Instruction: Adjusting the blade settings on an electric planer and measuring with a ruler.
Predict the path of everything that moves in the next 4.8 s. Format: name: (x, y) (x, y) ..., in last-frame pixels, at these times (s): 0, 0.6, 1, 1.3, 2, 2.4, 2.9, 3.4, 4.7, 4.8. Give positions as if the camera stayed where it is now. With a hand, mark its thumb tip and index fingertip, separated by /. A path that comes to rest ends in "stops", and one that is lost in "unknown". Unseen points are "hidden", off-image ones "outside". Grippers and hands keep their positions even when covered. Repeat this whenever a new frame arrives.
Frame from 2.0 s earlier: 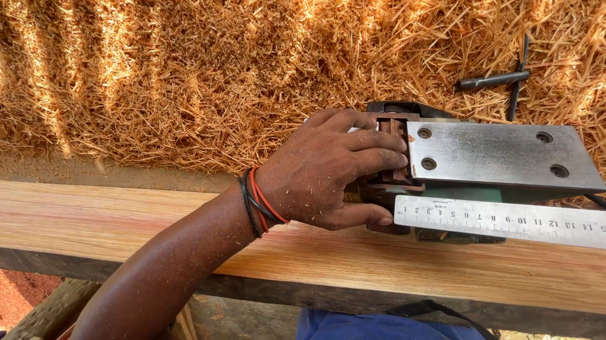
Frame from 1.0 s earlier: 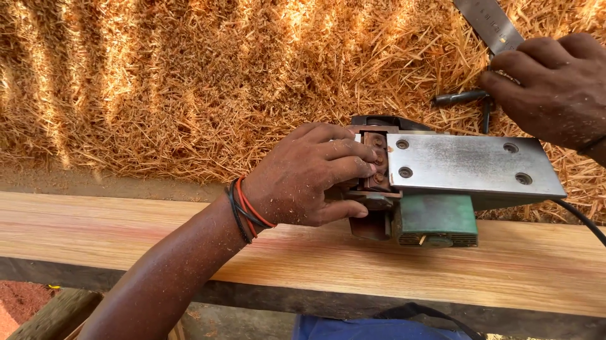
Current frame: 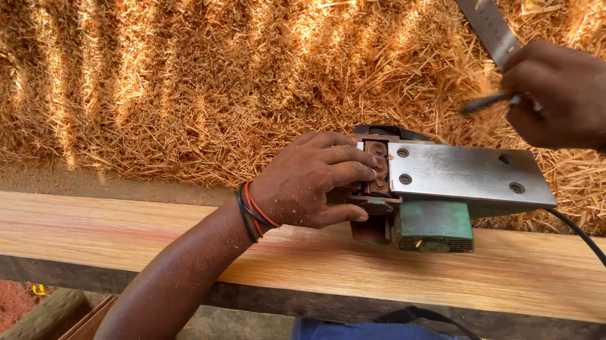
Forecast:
black T-handle socket wrench: (497, 99) (462, 126) (422, 157) (398, 166) (379, 166) (373, 163) (375, 166) (406, 161) (417, 194) (418, 194)
green electric planer: (426, 186) (423, 191) (422, 192) (413, 192) (403, 190) (400, 192) (401, 193) (404, 188) (410, 185) (410, 184)
right hand: (512, 120)/(503, 105) (509, 123)/(543, 113) (421, 140)/(458, 137) (392, 158)/(426, 148) (386, 165)/(413, 155) (385, 167)/(410, 157) (391, 169)/(408, 156) (432, 162)/(434, 137) (444, 198)/(447, 186) (443, 197)/(444, 187)

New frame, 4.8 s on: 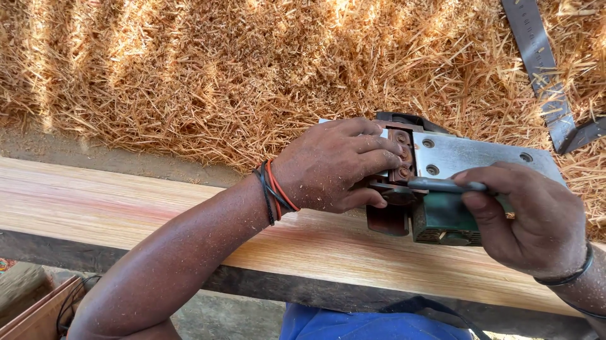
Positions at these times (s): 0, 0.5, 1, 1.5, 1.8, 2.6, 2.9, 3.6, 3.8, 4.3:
steel ruler square: (535, 49) (535, 49) (535, 49) (535, 49) (535, 36) (524, 76) (519, 95) (448, 173) (445, 170) (442, 164)
black T-handle socket wrench: (450, 186) (441, 192) (495, 108) (472, 100) (476, 95) stops
green electric planer: (438, 177) (439, 179) (446, 180) (450, 186) (448, 188) (449, 198) (454, 196) (451, 185) stops
left hand: (378, 206)/(398, 166) (377, 208)/(399, 166) (379, 202)/(405, 173) (378, 205)/(406, 178) (376, 207)/(409, 182) (382, 206)/(395, 177) (386, 198)/(401, 180) (378, 187)/(393, 169) (376, 185)/(393, 169) (373, 183)/(392, 168)
right hand: (467, 192)/(470, 182) (465, 193)/(464, 182) (512, 101)/(513, 88) (491, 87)/(490, 80) (524, 87)/(544, 81) unknown

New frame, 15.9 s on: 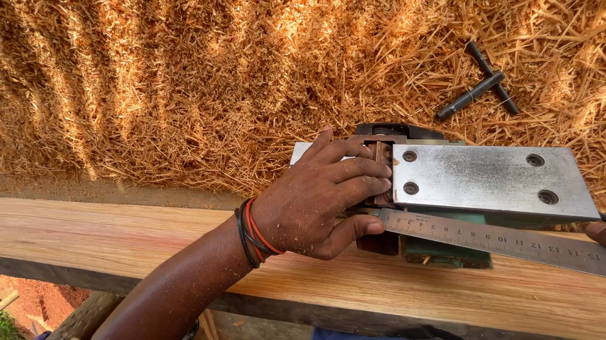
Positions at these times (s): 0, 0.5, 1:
green electric planer: (437, 192) (438, 200) (430, 220)
left hand: (382, 231)/(384, 192) (381, 244)/(385, 188) (349, 228)/(359, 207)

